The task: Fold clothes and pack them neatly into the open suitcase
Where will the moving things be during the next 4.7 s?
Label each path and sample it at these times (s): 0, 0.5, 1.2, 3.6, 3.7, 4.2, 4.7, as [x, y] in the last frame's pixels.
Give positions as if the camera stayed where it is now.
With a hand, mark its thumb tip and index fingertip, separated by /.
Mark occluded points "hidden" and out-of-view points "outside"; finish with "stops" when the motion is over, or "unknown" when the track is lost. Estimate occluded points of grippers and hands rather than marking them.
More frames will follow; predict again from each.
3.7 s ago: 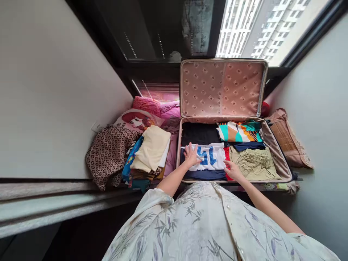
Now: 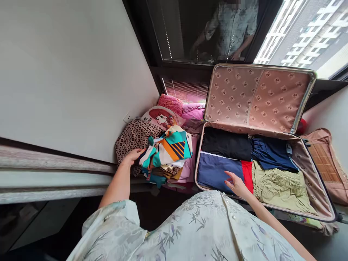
navy shorts with red and white stripe: [219, 173] [219, 173] [229, 173] [246, 175] [246, 176] stops
black folded garment: [226, 144] [226, 144] [226, 144] [220, 139] [218, 137] stops
left hand: [149, 145]/[145, 147] [191, 154]/[193, 150] [213, 175]/[203, 161] [238, 141]/[235, 138] [219, 140]/[217, 135] [226, 152]/[217, 140] [215, 140]/[215, 133]
right hand: [226, 181]/[224, 173] [241, 182]/[240, 176] [236, 177]/[239, 173] [258, 188]/[253, 181] stops

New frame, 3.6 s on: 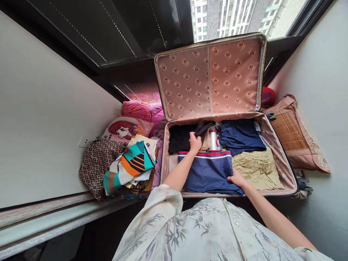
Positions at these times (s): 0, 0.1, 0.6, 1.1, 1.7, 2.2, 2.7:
black folded garment: [185, 138] [183, 136] [181, 137] [178, 137] [106, 165] stops
left hand: [202, 136]/[199, 132] [183, 140]/[180, 135] [196, 149]/[184, 139] [177, 142]/[177, 134] [82, 182]/[80, 170] unknown

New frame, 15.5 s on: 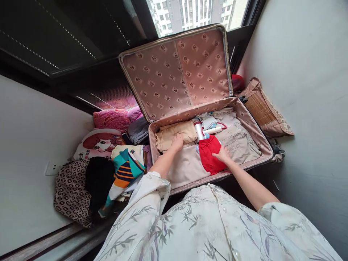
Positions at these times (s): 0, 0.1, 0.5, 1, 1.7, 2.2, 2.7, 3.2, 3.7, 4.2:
red folded garment: [211, 154] [210, 154] [203, 156] [207, 121] [255, 102] [280, 143] [279, 146] stops
light blue and white patterned garment: [208, 120] [208, 120] [208, 120] [215, 116] [230, 107] [267, 134] stops
beige folded garment: [175, 135] [175, 135] [175, 135] [175, 135] [175, 135] [174, 136] [179, 131] [176, 131] [187, 166] [187, 169]
left hand: [182, 143]/[183, 136] [182, 144]/[183, 135] [182, 143]/[182, 134] [183, 143]/[182, 134] [183, 142]/[182, 134] [185, 141]/[182, 134] [177, 132]/[178, 129] [169, 141]/[169, 135] [187, 165]/[185, 157] [182, 163]/[181, 142]
right hand: [214, 152]/[222, 146] [211, 152]/[216, 147] [203, 163]/[198, 156] [209, 124]/[209, 122] [255, 111]/[257, 109] [273, 144]/[275, 145] [278, 146]/[288, 139] [277, 134]/[276, 125] [210, 154]/[207, 152] [205, 154]/[202, 152]

